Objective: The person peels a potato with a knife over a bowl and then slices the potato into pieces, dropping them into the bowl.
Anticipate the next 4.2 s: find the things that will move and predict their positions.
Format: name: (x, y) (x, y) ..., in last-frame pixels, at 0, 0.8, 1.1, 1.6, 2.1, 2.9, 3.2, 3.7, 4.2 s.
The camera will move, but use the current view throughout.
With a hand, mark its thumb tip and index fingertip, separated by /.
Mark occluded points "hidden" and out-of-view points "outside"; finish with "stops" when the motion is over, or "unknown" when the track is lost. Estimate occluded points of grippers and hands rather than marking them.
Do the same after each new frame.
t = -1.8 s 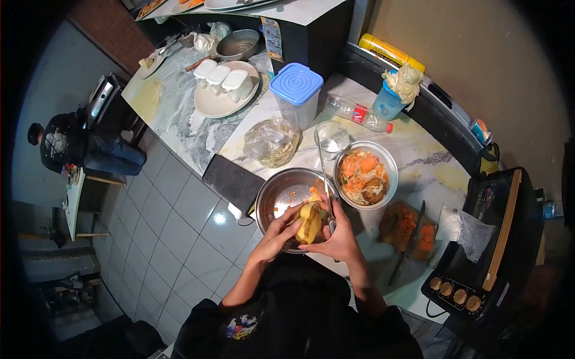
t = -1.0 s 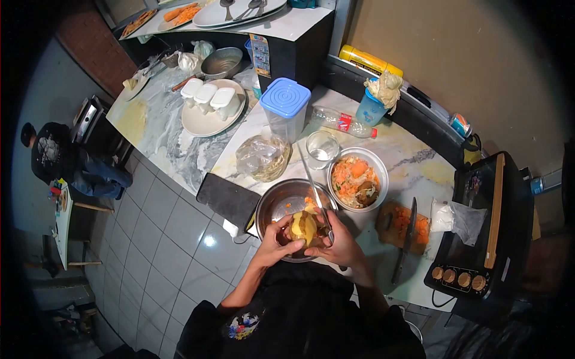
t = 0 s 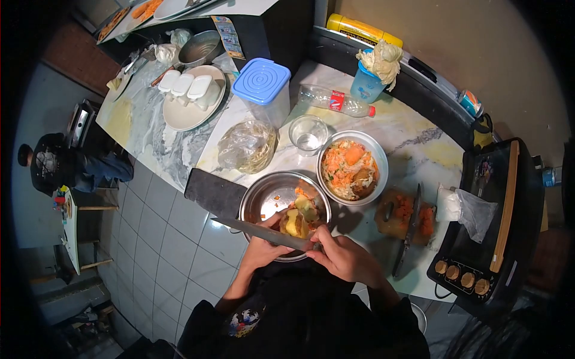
large steel kitchen knife: (276, 237) (263, 237) (262, 239) (262, 242) (257, 238) (258, 239) (254, 241) (251, 241) (256, 239)
left hand: (300, 249)/(291, 209) (292, 249)/(281, 214) (287, 248)/(273, 213) (293, 254)/(277, 217) (295, 255)/(280, 216) (298, 256)/(281, 207) stops
right hand: (309, 257)/(313, 232) (298, 255)/(306, 233) (298, 258)/(309, 241) (301, 263)/(312, 245) (297, 261)/(306, 238) (300, 263)/(314, 244) (299, 260)/(307, 238) stops

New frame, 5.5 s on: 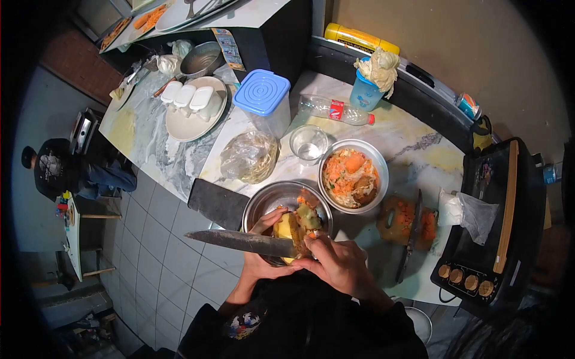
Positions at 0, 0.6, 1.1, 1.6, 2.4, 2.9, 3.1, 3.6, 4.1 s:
yellow potato: (287, 233) (284, 237) (285, 239) (291, 242) (282, 241) (281, 239) (278, 234) (264, 226) (266, 228)
large steel kitchen knife: (255, 243) (257, 238) (259, 233) (266, 230) (264, 226) (270, 213) (283, 208) (286, 211) (286, 202)
left hand: (302, 267)/(279, 214) (297, 264)/(275, 215) (295, 265)/(277, 219) (299, 262)/(285, 224) (291, 262)/(274, 220) (292, 261)/(272, 214) (289, 257)/(269, 211) (277, 243)/(255, 208) (279, 245)/(260, 212)
right hand: (300, 266)/(309, 241) (299, 264)/(309, 238) (304, 258)/(310, 238) (300, 254)/(310, 235) (301, 252)/(312, 237) (308, 242)/(318, 232) (305, 237)/(315, 224) (318, 242)/(322, 216) (298, 243)/(305, 222)

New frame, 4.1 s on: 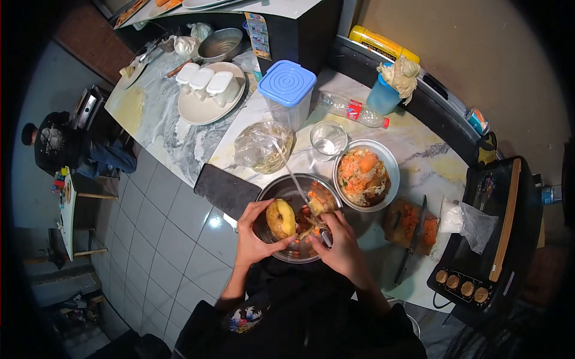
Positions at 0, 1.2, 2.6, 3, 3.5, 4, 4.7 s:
yellow potato: (280, 219) (291, 220) (295, 224) (296, 225) (296, 224) (297, 223) (290, 218)
large steel kitchen knife: (303, 194) (275, 227) (270, 226) (272, 226) (273, 224) (272, 231) (306, 200)
left hand: (292, 237)/(275, 202) (299, 243)/(280, 214) (303, 248)/(286, 209) (304, 252)/(287, 210) (302, 249)/(288, 211) (305, 250)/(289, 206) (268, 212)/(289, 195)
right hand: (311, 236)/(320, 215) (311, 252)/(316, 236) (314, 248)/(314, 226) (317, 246)/(315, 227) (318, 248)/(317, 228) (322, 248)/(318, 229) (324, 232)/(328, 226)

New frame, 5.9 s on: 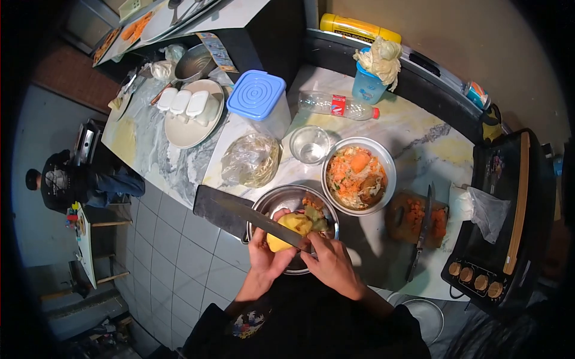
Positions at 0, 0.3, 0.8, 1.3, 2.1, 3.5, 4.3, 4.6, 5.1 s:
yellow potato: (288, 232) (291, 233) (288, 235) (287, 240) (286, 242) (288, 246) (290, 249) (286, 251) (285, 251)
large steel kitchen knife: (270, 225) (269, 223) (270, 250) (266, 246) (265, 248) (259, 248) (259, 252) (266, 249) (263, 244)
left hand: (260, 220)/(285, 210) (271, 225)/(291, 209) (265, 219)/(285, 219) (263, 218)/(295, 215) (259, 222)/(289, 220) (258, 231)/(287, 222) (265, 237)/(290, 229) (258, 233)/(284, 223) (267, 236)/(278, 223)
right hand: (303, 252)/(307, 240) (307, 249)/(311, 238) (311, 258)/(312, 236) (311, 254)/(316, 249) (312, 259)/(315, 250) (310, 258)/(312, 251) (314, 250)/(317, 246) (320, 249)/(321, 244) (318, 244)/(318, 240)

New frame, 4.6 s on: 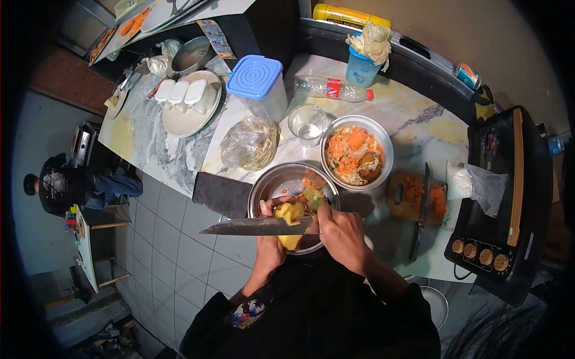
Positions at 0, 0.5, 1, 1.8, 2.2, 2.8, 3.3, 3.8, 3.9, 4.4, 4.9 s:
yellow potato: (289, 226) (288, 227) (287, 226) (285, 219) (290, 220) (295, 225) (284, 219) (279, 215) stops
large steel kitchen knife: (269, 227) (265, 221) (268, 216) (259, 234) (260, 229) (264, 218) (275, 189) (283, 180) (282, 181) (290, 181) (308, 194)
left hand: (260, 207)/(286, 199) (269, 211)/(280, 200) (268, 212)/(283, 201) (259, 210)/(286, 197) (265, 210)/(287, 197) (278, 216)/(289, 205) (258, 203)/(275, 196) (256, 200)/(280, 196) (256, 201)/(281, 197) (255, 199)/(279, 195) (255, 196)/(281, 185)
right hand: (323, 224)/(324, 219) (320, 218)/(320, 214) (319, 217)/(321, 210) (315, 237)/(315, 226) (314, 237)/(314, 225) (320, 220)/(320, 215) (318, 215)/(324, 202) (308, 210)/(320, 201) (310, 206)/(324, 202) (310, 212)/(326, 210) (300, 222)/(313, 224)

